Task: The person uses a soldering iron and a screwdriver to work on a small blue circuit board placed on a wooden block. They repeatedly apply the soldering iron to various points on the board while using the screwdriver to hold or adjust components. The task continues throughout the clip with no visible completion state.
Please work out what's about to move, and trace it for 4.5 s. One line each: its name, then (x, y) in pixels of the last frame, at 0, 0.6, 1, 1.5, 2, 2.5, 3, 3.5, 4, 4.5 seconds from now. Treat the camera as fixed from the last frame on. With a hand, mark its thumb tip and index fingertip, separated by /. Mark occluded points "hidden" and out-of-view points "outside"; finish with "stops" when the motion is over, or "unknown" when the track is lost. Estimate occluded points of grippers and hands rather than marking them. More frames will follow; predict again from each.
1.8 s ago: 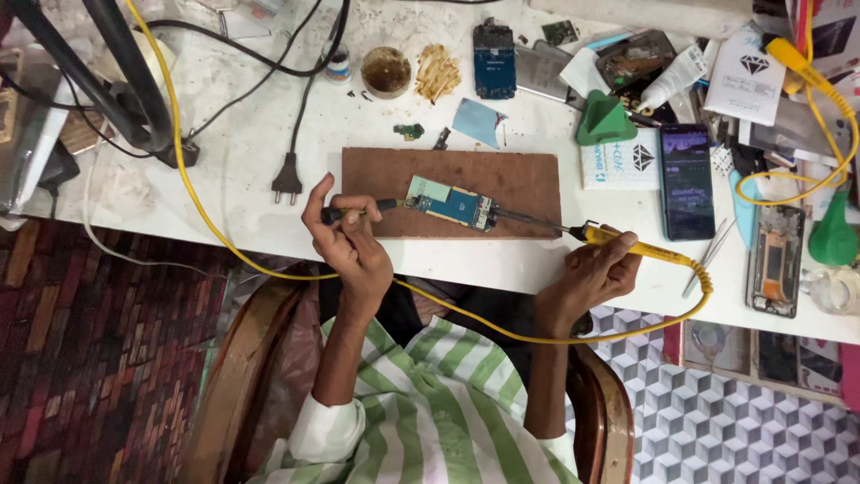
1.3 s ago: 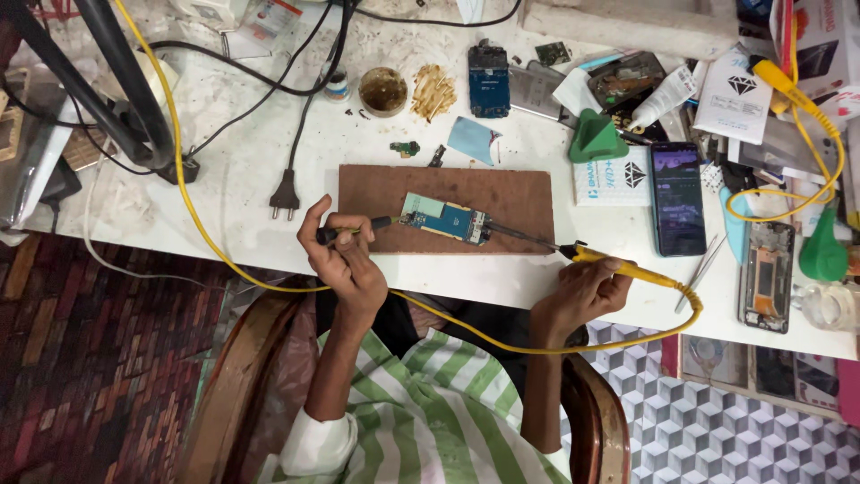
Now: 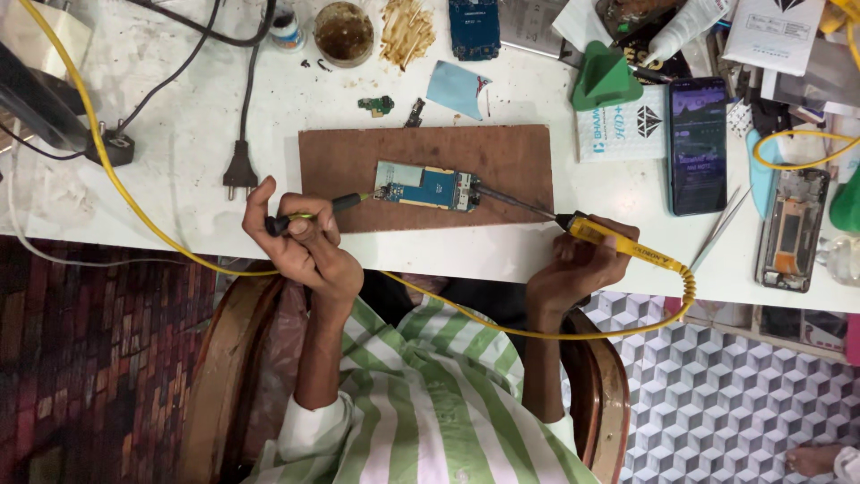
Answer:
yellow soldering iron: (580, 227) (577, 228) (578, 230) (581, 231) (588, 255) (579, 257) (576, 260) (575, 253) (577, 244) (577, 243)
right hand: (620, 236)/(596, 227) (616, 240)/(597, 231) (616, 239)/(595, 232) (624, 241)/(603, 242) (634, 272)/(603, 256) (627, 268)/(602, 257) (622, 268)/(602, 256) (626, 264)/(595, 249) (631, 263)/(594, 242) (628, 256)/(594, 249)

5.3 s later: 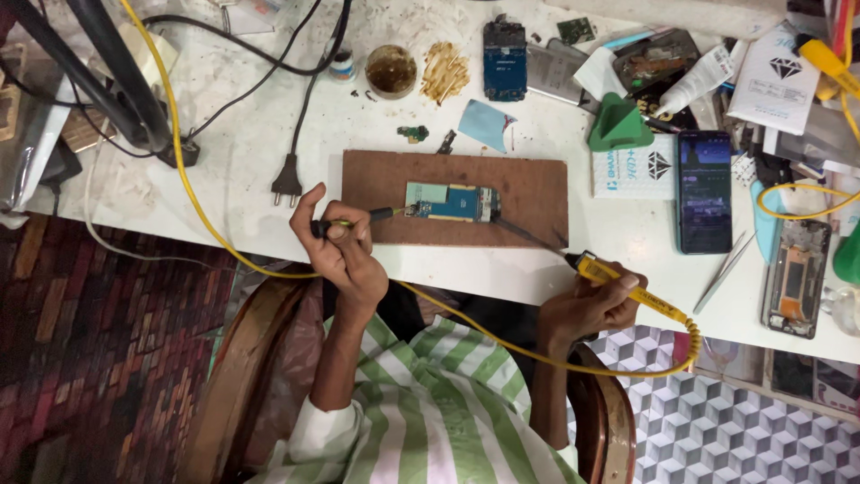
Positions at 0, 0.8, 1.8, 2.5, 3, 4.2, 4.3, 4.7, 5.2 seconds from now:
yellow soldering iron: (587, 268) (623, 248) (620, 260) (619, 262) (633, 264) (613, 256) (615, 257) (609, 259) (606, 263)
black and yellow screwdriver: (359, 221) (426, 276) (381, 183) (419, 245) (464, 245) (378, 222) stops
small blue circuit board with silver shield: (451, 203) (452, 214) (455, 210) (469, 224) (475, 216) (460, 219) stops
left hand: (332, 220)/(318, 185) (433, 283)/(418, 258) (372, 184)/(371, 150) (420, 253)/(418, 234) (461, 247)/(466, 241) (373, 222)/(351, 179) (373, 219)/(352, 178) (381, 225)/(355, 184) (381, 223)/(361, 182)
right hand: (638, 279)/(601, 273) (663, 278)/(637, 242) (661, 297)/(640, 256) (665, 297)/(639, 260) (673, 297)/(642, 260) (659, 263)/(621, 257) (660, 264)/(624, 259) (661, 265)/(629, 260) (652, 268)/(617, 263)

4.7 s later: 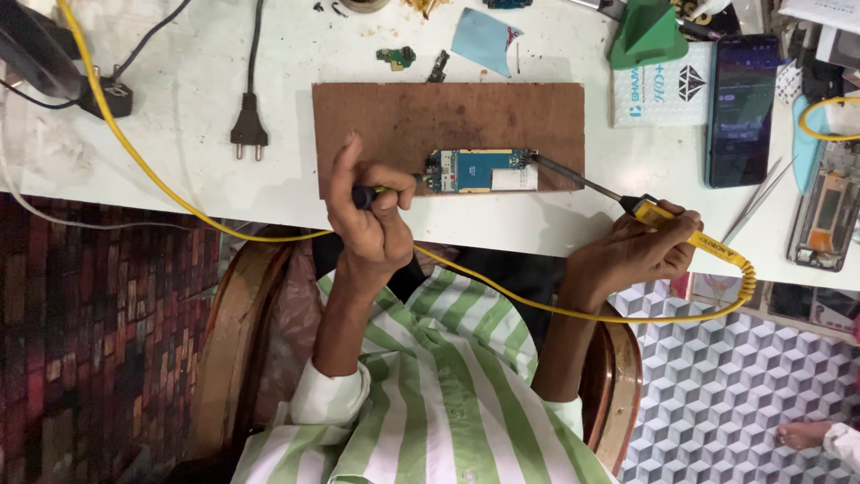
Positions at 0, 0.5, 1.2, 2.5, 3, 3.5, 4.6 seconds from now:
yellow soldering iron: (644, 211) (641, 216) (630, 217) (628, 211) (628, 215) (630, 218) (614, 195)
black and yellow screwdriver: (387, 190) (386, 188) (387, 195) (369, 196) (364, 203) (367, 195) (360, 194)
small blue circuit board with silver shield: (482, 171) (482, 171) (482, 171) (482, 171) (482, 171) (482, 171) (454, 166)
left hand: (388, 190)/(353, 140) (388, 186)/(360, 137) (390, 187)/(350, 135) (361, 202)/(362, 147) (353, 209)/(354, 147) (353, 198)/(356, 138) (362, 189)/(365, 145)
right hand: (706, 217)/(667, 211) (695, 221)/(653, 216) (684, 229)/(648, 223) (686, 212)/(654, 214) (689, 212)/(651, 220) (689, 218)/(655, 217) (663, 192)/(639, 192)

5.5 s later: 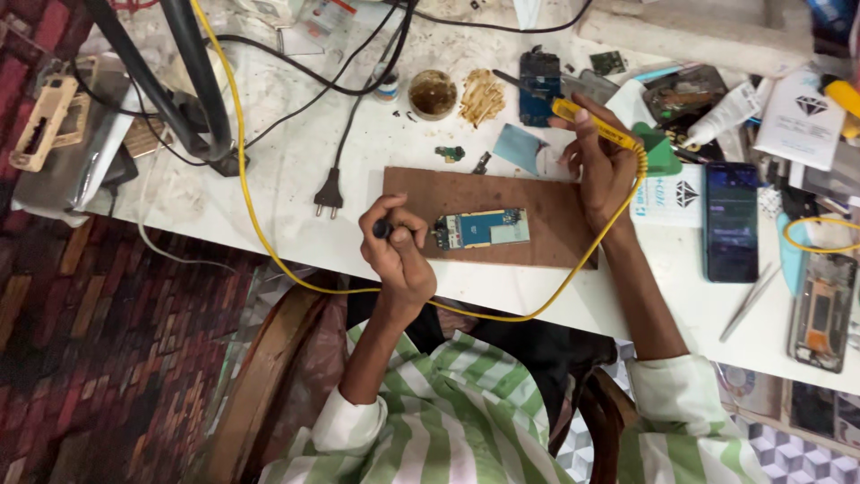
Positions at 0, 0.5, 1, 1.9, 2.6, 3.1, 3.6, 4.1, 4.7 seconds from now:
yellow soldering iron: (564, 109) (576, 129) (578, 124) (551, 127) (575, 123) (574, 130) (568, 121) (564, 134) (578, 114)
right hand: (582, 111)/(573, 94) (604, 133)/(587, 138) (607, 122)/(589, 129) (571, 131)/(559, 132) (604, 124)/(584, 131) (604, 126)/(587, 139) (590, 124)/(575, 130) (594, 130)/(581, 138) (605, 116)/(584, 123)

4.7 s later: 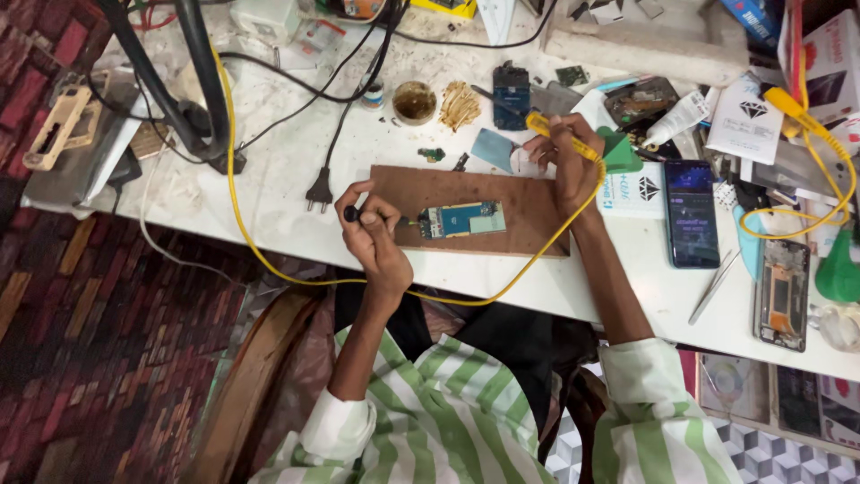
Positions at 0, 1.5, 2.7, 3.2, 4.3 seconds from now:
yellow soldering iron: (537, 122) (526, 147) (536, 143) (529, 147) (600, 265)
right hand: (560, 122)/(543, 131) (555, 138)/(542, 150) (564, 133)/(554, 148) (557, 137)/(546, 151) (630, 266)/(608, 274)

